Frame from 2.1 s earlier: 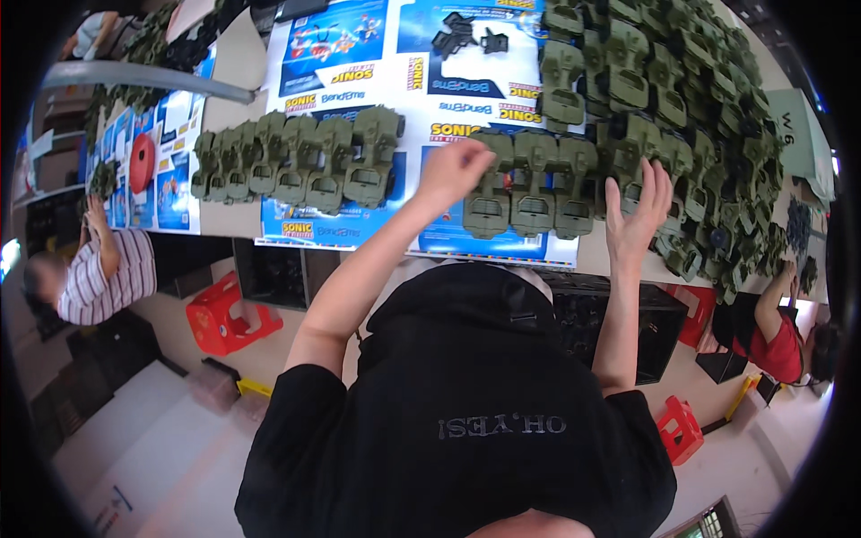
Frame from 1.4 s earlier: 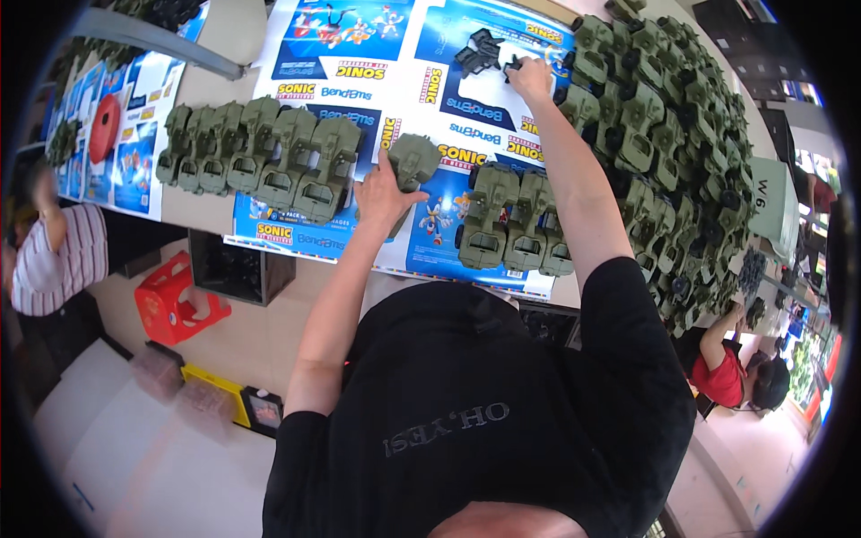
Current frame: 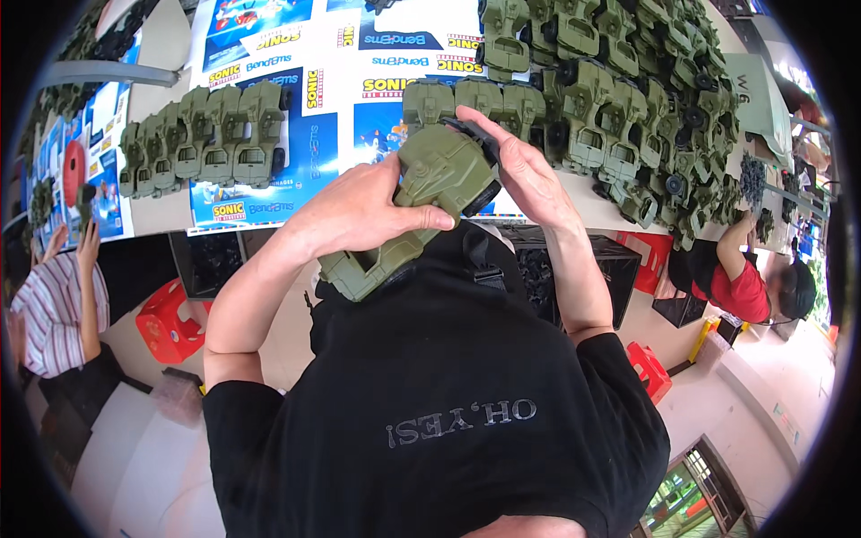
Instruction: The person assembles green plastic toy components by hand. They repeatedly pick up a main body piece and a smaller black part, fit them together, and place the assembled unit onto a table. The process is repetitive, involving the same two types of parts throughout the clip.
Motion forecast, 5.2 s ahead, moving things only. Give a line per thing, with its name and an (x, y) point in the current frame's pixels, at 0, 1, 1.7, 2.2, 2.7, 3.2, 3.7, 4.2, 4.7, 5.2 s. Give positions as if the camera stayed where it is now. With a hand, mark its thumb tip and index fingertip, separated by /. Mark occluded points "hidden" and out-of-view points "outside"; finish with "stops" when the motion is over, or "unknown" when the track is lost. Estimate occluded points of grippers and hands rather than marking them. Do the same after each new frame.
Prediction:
green toy jeep: (410, 211) (417, 281) (438, 255) (572, 144) (684, 141) hidden hidden hidden hidden hidden
green toy jeep: (258, 133) (258, 133) (258, 133) (258, 133) (258, 133) (304, 124) (346, 130) (342, 168) (372, 193) (385, 199)
black plastic bumper part: (475, 136) (482, 295) (515, 254) hidden hidden hidden hidden hidden hidden hidden
black plastic bumper part: hidden hidden hidden hidden hidden outside outside (416, 60) (462, 99) (392, 122)
left hand: (454, 224)/(410, 167) (405, 297)/(405, 220) (412, 280)/(414, 194) (585, 158)/(557, 114) (475, 127)/(466, 110) (328, 128)/(280, 113) (364, 129)/(309, 117) (356, 188)/(345, 133) (385, 228)/(383, 142) (391, 230)/(371, 150)
right hand: (512, 138)/(459, 118) (479, 189)/(410, 213) (484, 172)/(439, 167) (519, 214)/(587, 165) (670, 134)/(686, 124) (606, 71)/(617, 56) outside (421, 61)/(425, 36) (482, 108)/(473, 67) (426, 165)/(403, 112)

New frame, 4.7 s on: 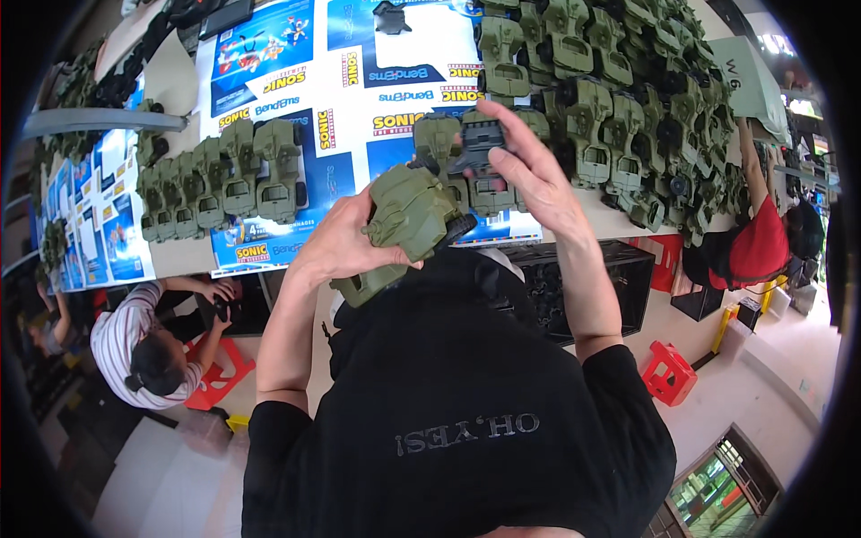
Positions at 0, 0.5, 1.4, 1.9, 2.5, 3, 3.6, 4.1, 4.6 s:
green toy jeep: (397, 231) (403, 237) (395, 243) (390, 253) (423, 259) (435, 305) (461, 168) (640, 75) (627, 60)
black plastic bumper part: (479, 145) (420, 174) (434, 158) (425, 165) (469, 228) (497, 304) (474, 103) hidden hidden
left hand: (415, 266)/(404, 183) (419, 265)/(392, 191) (439, 255)/(406, 203) (431, 255)/(407, 217) (433, 287)/(406, 211) (409, 308)/(423, 257) (479, 176)/(456, 142) (546, 132)/(518, 100) (302, 168)/(280, 162)
right hand: (495, 147)/(481, 106) (450, 207)/(422, 156) (449, 138)/(433, 151) (455, 168)/(423, 149) (451, 159)/(440, 184) (475, 224)/(441, 251) (521, 181)/(559, 124) (612, 121)/(643, 89) (624, 78)/(646, 51)

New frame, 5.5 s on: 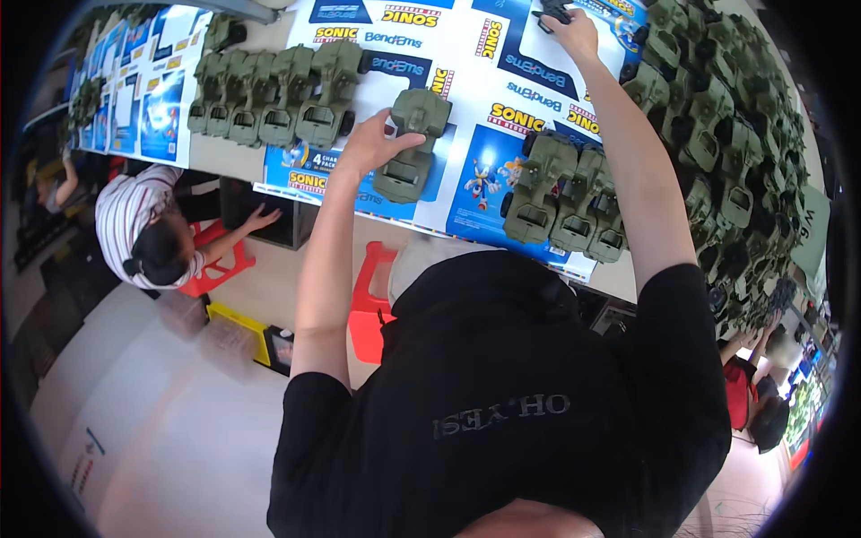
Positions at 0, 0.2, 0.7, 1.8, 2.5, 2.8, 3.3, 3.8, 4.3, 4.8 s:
green toy jeep: (410, 144) (415, 148) (443, 209) (495, 285) (495, 293) (492, 294) (517, 334) (495, 355) (624, 242) (757, 323)
black plastic bumper part: (554, 16) (574, 43) (582, 197) (587, 264) (575, 253) (567, 260) (567, 343) (551, 372) (637, 152) hidden
left hand: (425, 145)/(389, 112) (445, 146)/(383, 109) (471, 229)/(460, 151) (511, 324)/(511, 227) (531, 320)/(509, 236) (517, 330)/(504, 234) (494, 343)/(528, 278) (467, 349)/(515, 311) (610, 217)/(591, 157) (644, 273)/(653, 236)
right hand: (539, 18)/(562, 14) (558, 45)/(573, 46) (591, 193)/(580, 170) (630, 242)/(581, 212) (607, 231)/(551, 210) (590, 242)/(547, 213) (583, 282)/(532, 254) (557, 324)/(517, 299) (569, 299)/(637, 256) (739, 313)/(749, 324)

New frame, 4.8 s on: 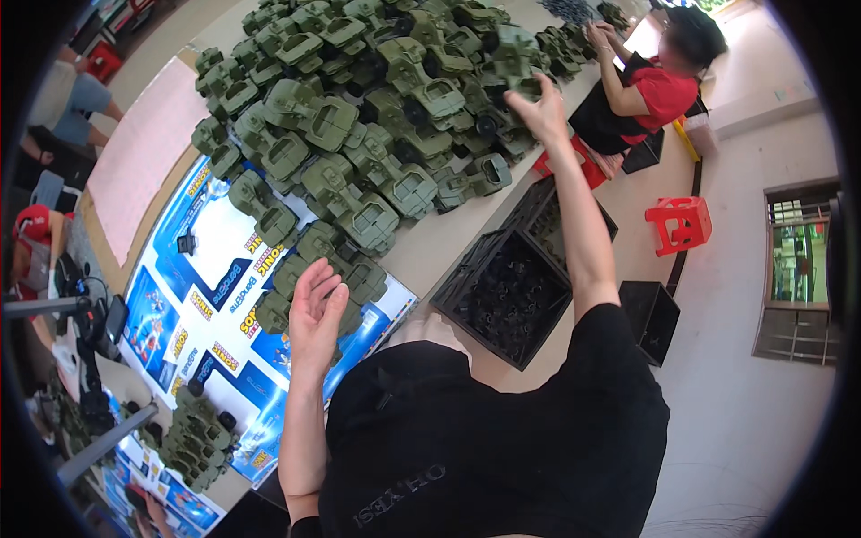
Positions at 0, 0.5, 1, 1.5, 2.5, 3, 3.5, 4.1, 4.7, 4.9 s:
green toy jeep: (518, 67) (486, 67) hidden hidden hidden hidden hidden hidden hidden hidden
green toy jeep: (206, 422) (206, 422) (198, 420) (239, 395) (290, 439) (297, 430) (297, 435) (290, 436) (295, 431) (299, 438)
black plastic bumper part: (186, 243) (186, 243) (191, 236) (231, 308) (265, 365) (281, 388) (283, 383) (273, 369) stops
left hand: (342, 290)/(323, 263) (285, 365)/(277, 355) (231, 413)/(214, 418) (258, 394)/(229, 400) (307, 438)/(286, 391) (319, 433)/(293, 384) (317, 435)/(298, 386) (308, 434)/(299, 394) (306, 421)/(304, 398) (313, 426)/(307, 398)
right hand: (503, 97)/(530, 75) (468, 53)/(491, 36) (199, 244)/(190, 221) (237, 319)/(236, 292) (267, 362)/(252, 335) (304, 391)/(278, 370) (300, 363)/(290, 365) (262, 328)/(266, 356) (262, 343)/(263, 357) (262, 342)/(265, 359)

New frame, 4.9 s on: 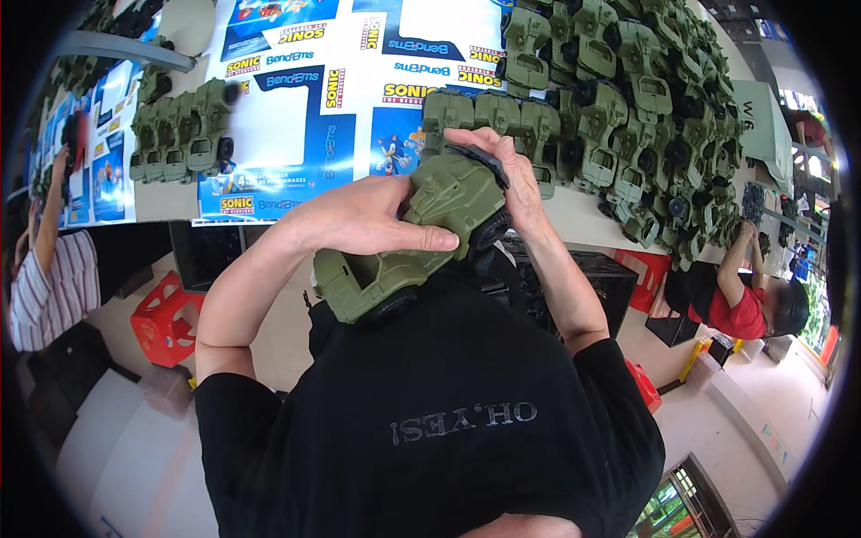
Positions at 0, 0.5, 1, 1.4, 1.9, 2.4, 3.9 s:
green toy jeep: (410, 235) (420, 225) (418, 227) (417, 227) (412, 224) (429, 252) (436, 186)
black plastic bumper part: (483, 161) (497, 155) (493, 157) (493, 159) (488, 170) (496, 249) (491, 158)
left hand: (456, 242)/(426, 206) (463, 234)/(427, 199) (459, 235)/(426, 201) (458, 238)/(419, 200) (441, 250)/(405, 192) (427, 282)/(421, 202) (451, 226)/(455, 156)
right hand: (516, 131)/(452, 136) (537, 127)/(465, 132) (518, 131)/(460, 137) (514, 134)/(461, 137) (509, 159)/(467, 140) (503, 196)/(459, 168) (511, 92)/(466, 106)

